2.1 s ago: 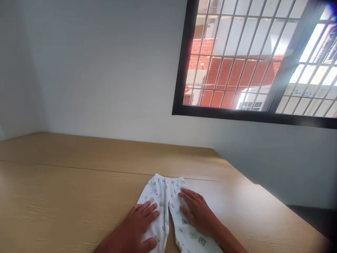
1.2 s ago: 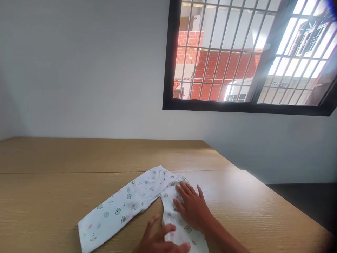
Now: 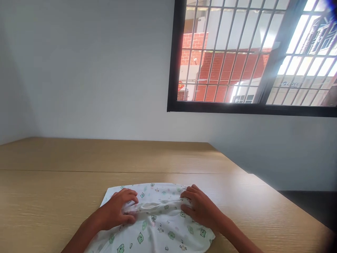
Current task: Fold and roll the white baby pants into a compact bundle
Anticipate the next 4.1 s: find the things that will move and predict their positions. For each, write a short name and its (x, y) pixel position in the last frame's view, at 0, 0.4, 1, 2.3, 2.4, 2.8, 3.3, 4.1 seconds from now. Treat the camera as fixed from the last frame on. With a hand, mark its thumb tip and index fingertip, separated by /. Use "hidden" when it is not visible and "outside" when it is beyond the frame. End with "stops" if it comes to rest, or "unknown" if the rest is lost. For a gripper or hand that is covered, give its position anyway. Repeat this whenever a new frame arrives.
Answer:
white patterned baby pants: (154, 218) (155, 220) (153, 219) (169, 218) (170, 218) (166, 217) (163, 216) (165, 227)
left hand: (134, 219)/(138, 205) (137, 206)/(130, 208) (122, 186)/(120, 189) unknown
right hand: (184, 205)/(180, 202) (186, 193)/(189, 198) (192, 185)/(195, 188) (175, 218)/(170, 198) (175, 219)/(169, 199) (177, 248)/(166, 220) (178, 246)/(178, 239) (178, 207)/(181, 208)

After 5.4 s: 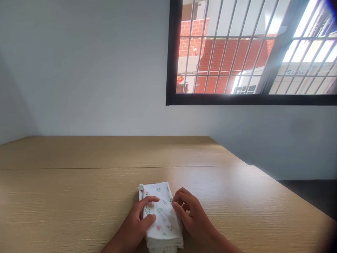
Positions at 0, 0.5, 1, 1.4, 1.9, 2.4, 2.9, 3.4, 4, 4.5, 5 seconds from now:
white patterned baby pants: (161, 216) (161, 211) (161, 222) (161, 223) (160, 224) (162, 226) (166, 225) (161, 216) (163, 215) stops
left hand: (154, 216)/(157, 198) (161, 233)/(166, 208) (158, 234)/(162, 229) (154, 245)/(161, 202) outside/(156, 212) (148, 242)/(157, 220) (154, 206)/(150, 208) (149, 203)/(149, 195) (159, 232)/(162, 214) (159, 216)/(164, 223) (154, 227)/(166, 213)
right hand: (174, 201)/(176, 209) (169, 234)/(170, 228) (172, 234)/(163, 218) (168, 239)/(159, 202) (167, 242)/(160, 210) (167, 233)/(169, 226) (175, 204)/(178, 205) (177, 203)/(174, 202) (174, 231)/(165, 218) (173, 213)/(173, 216) (175, 215)/(167, 214)

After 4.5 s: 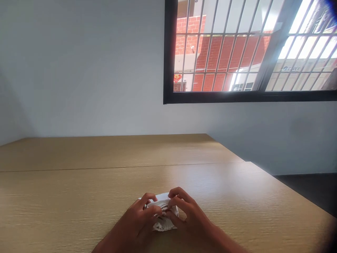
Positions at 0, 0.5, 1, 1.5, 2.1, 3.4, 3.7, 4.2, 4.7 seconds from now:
left hand: (156, 214)/(161, 221) (152, 225)/(163, 210) (146, 220)/(163, 208) (149, 223)/(162, 209) (148, 223)/(162, 209) (152, 226)/(160, 212) (149, 228)/(160, 212) (150, 227)/(160, 213) (151, 229)/(158, 215)
right hand: (170, 210)/(171, 214) (173, 212)/(165, 212) (172, 219)/(166, 213) (171, 218)/(166, 215) (170, 214)/(168, 214) (172, 233)/(165, 223) (173, 240)/(165, 225) (172, 237)/(164, 226) (171, 238)/(162, 223)

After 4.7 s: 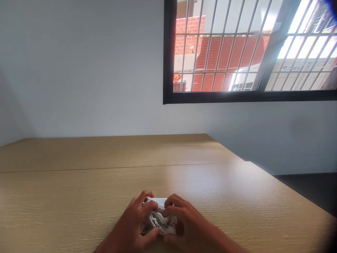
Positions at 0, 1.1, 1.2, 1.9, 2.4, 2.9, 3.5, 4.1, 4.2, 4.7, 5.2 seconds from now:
white patterned baby pants: (161, 216) (159, 218) (159, 217) (160, 219) (160, 219) (163, 216) (162, 215) (161, 211) (156, 208) (166, 194) (159, 196)
left hand: (150, 229)/(158, 215) (145, 226)/(156, 219) (143, 229)/(156, 219) (148, 231)/(158, 219) (147, 228)/(160, 215) (150, 217)/(158, 205) (147, 203)/(153, 210) (142, 196)/(140, 204) (140, 206)/(136, 215) (138, 166)/(137, 161) (157, 226)/(162, 204)
right hand: (171, 238)/(162, 223) (167, 232)/(159, 223) (166, 232)/(159, 224) (173, 242)/(163, 227) (171, 229)/(163, 225) (170, 208)/(172, 211) (176, 193)/(180, 202) (179, 196)/(182, 200) (179, 229)/(180, 232) (184, 166)/(191, 167) (177, 192)/(171, 180)

